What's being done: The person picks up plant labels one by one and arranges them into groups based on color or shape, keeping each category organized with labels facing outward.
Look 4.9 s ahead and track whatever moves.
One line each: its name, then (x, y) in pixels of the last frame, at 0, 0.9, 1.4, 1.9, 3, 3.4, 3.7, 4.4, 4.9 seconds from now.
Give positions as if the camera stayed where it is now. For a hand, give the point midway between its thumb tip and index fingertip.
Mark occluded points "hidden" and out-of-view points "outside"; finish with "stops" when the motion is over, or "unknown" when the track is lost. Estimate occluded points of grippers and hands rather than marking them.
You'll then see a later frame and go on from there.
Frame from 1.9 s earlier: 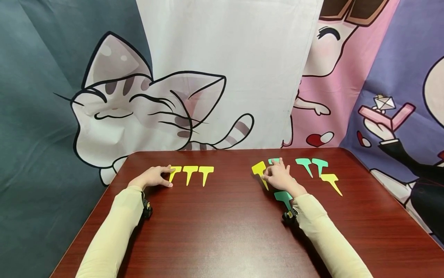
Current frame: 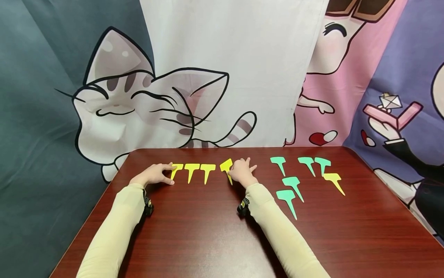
right hand: (230, 175) (226, 174) (225, 174) (226, 169) (234, 167) (244, 166) (251, 167) (276, 169) (295, 172)

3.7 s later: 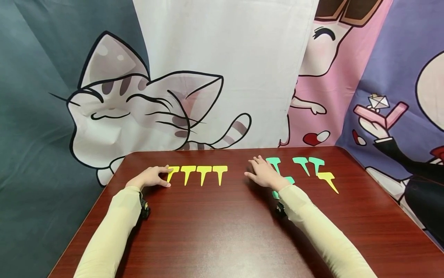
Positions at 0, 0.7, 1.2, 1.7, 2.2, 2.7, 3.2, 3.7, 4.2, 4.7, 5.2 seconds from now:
right hand: (247, 167) (271, 169) (290, 171) (308, 176) (322, 179) (330, 181) (333, 186) (332, 186) (334, 186) stops

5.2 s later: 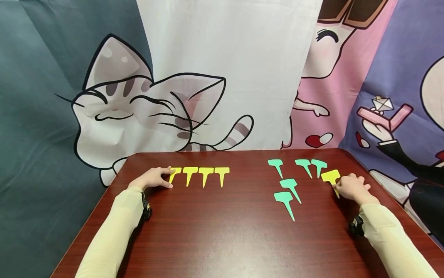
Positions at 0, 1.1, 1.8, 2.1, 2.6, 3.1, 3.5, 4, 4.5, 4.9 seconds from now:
yellow plant label: (332, 179) (330, 179) (319, 176) (312, 173) (299, 171) (289, 171) (278, 170) (269, 169) (260, 169) (252, 170)
right hand: (337, 191) (336, 189) (324, 186) (317, 183) (303, 179) (292, 178) (283, 177) (273, 177) (263, 176) (256, 178)

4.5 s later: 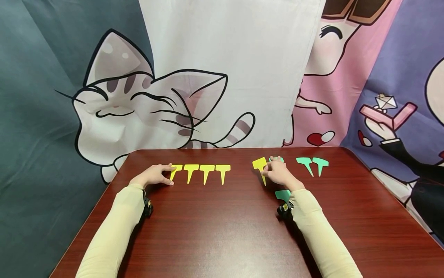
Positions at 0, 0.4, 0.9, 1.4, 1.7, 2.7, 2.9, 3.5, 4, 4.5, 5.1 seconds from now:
yellow plant label: (261, 167) (253, 168) (246, 169) (241, 170) stops
right hand: (264, 175) (257, 176) (249, 177) (245, 178) (243, 178) (242, 177) (241, 176) (241, 177) (242, 175) (245, 171) (253, 172)

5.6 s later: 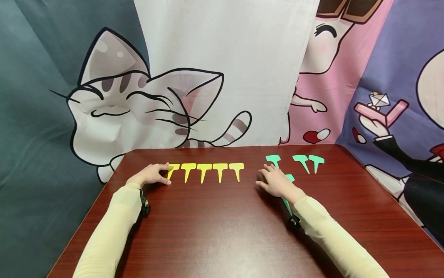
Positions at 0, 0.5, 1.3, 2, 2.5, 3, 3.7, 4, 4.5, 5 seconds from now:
green plant label: (285, 202) (285, 202) (285, 202) (285, 196) (285, 194) (284, 194) (284, 190) (282, 188) (277, 186) (267, 186)
right hand: (258, 177) (267, 185) (283, 196) (288, 202) (288, 202) (287, 202) (286, 198) (283, 197) (278, 195) (270, 194)

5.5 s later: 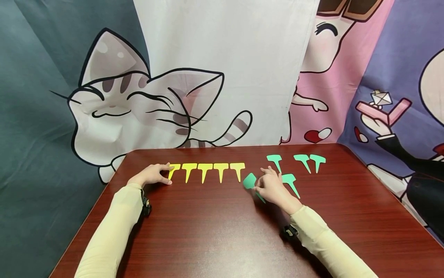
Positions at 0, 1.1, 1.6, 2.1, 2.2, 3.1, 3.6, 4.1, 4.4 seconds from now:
green plant label: (253, 185) (221, 187) (208, 189) (195, 191) (193, 193) (181, 196) (178, 196) (173, 196) (170, 197)
right hand: (257, 193) (224, 194) (210, 196) (199, 199) (197, 199) (183, 201) (179, 198) (173, 197) (170, 198)

